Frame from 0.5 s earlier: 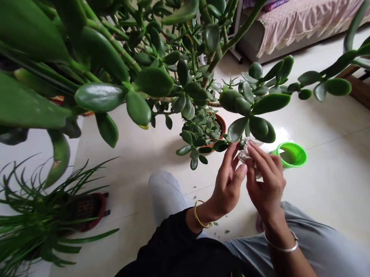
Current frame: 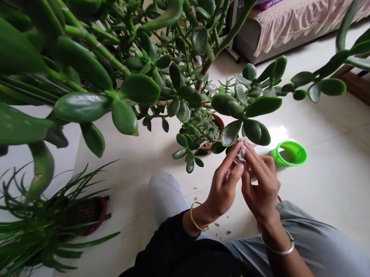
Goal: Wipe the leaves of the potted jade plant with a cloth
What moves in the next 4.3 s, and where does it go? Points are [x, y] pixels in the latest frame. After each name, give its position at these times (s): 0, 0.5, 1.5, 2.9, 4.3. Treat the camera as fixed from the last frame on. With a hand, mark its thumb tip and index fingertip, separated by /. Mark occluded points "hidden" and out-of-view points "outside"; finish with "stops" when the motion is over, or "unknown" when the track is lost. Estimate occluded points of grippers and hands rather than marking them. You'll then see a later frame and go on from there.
white cloth: [242, 152] [242, 150] [239, 157] [237, 153] [236, 159]
left hand: [241, 164]/[241, 142] [232, 162]/[236, 143] [233, 169]/[230, 148] [224, 156]/[229, 145] [220, 149]/[223, 141]
right hand: [243, 165]/[244, 146] [244, 165]/[241, 146] [242, 177]/[232, 165] [241, 173]/[233, 163] [236, 180]/[231, 173]

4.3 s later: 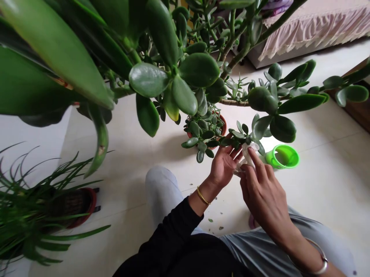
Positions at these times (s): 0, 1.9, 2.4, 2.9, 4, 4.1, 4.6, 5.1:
white cloth: [246, 155] [238, 147] [230, 143] [241, 185] [279, 135] [278, 136] [277, 141] [275, 143]
left hand: [231, 144]/[234, 137] [231, 139]/[236, 137] [228, 136]/[236, 141] [229, 137]/[232, 135] [242, 141]/[259, 137] [242, 141]/[259, 136] [241, 143]/[255, 137] [237, 145]/[255, 140]
right hand: [245, 175]/[240, 169] [235, 162]/[231, 155] [229, 165]/[226, 153] [246, 185]/[236, 179] [268, 138]/[267, 135] [264, 139]/[263, 136] [269, 136]/[270, 137] [266, 139]/[266, 139]

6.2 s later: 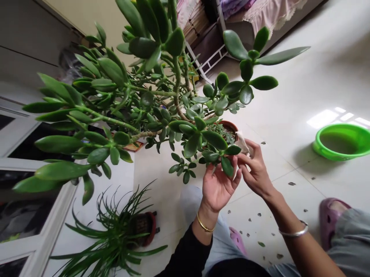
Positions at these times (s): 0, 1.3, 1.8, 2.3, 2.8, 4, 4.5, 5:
white cloth: [242, 146] [250, 144] [255, 125] [309, 128] [255, 163] [223, 143] [220, 141] [212, 143]
left hand: [214, 161]/[221, 157] [217, 158]/[220, 157] [220, 160]/[220, 160] [219, 163]/[217, 156] [216, 166]/[215, 162] [221, 165]/[220, 154] [219, 164]/[218, 160] [216, 166]/[217, 163]
right hand: [237, 162]/[227, 155] [250, 141]/[244, 137] [264, 124]/[255, 126] [301, 135]/[294, 127] [263, 154]/[257, 144] [217, 143]/[225, 139] [216, 134]/[226, 137] unknown

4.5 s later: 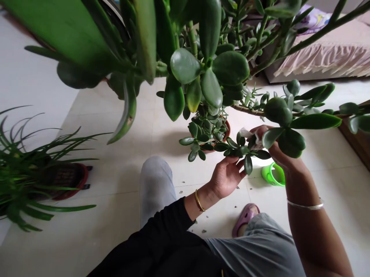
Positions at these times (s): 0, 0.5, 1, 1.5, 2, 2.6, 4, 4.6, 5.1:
white cloth: [251, 138] [242, 136] [234, 134] [237, 137] [239, 142] [241, 146] hidden hidden [219, 179]
left hand: [239, 158]/[237, 154] [238, 159]/[235, 156] [237, 158]/[236, 156] [236, 158]/[235, 155] [232, 154]/[230, 153] [220, 155]/[222, 141] [228, 157]/[236, 143] [243, 168]/[241, 160] [217, 177]/[220, 162]

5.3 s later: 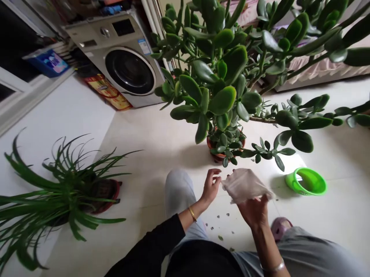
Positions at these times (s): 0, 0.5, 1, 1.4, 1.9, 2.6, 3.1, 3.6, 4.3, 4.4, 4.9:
white cloth: [246, 186] [241, 189] [225, 177] [228, 168] [231, 164] [234, 170] [233, 172] [236, 170] [237, 167] [236, 171] [242, 176]
left hand: [224, 177]/[222, 174] [210, 181]/[211, 183] unknown
right hand: [265, 189]/[243, 173] [286, 205]/[258, 180] [252, 184]/[245, 169] [234, 163]/[234, 159] [232, 165]/[229, 160] [234, 162]/[234, 163] [237, 165]/[233, 163] [234, 181]/[228, 167] [234, 177]/[229, 170] [233, 178]/[228, 176] [242, 180]/[234, 180]

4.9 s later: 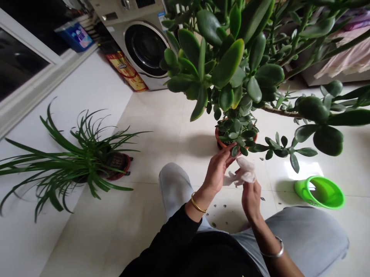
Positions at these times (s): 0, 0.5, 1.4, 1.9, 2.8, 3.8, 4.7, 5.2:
white cloth: [243, 171] [236, 164] [247, 162] [255, 160] [238, 160] [254, 153] [249, 154] [246, 158]
left hand: [232, 151]/[236, 145] [235, 153]/[236, 147] [241, 153]/[236, 145] [234, 146]/[236, 145] [228, 141]/[236, 141] [231, 140]/[236, 140] [232, 142]/[237, 141] [237, 149]/[236, 141]
right hand: [241, 174]/[233, 173] [246, 158]/[236, 155] unknown

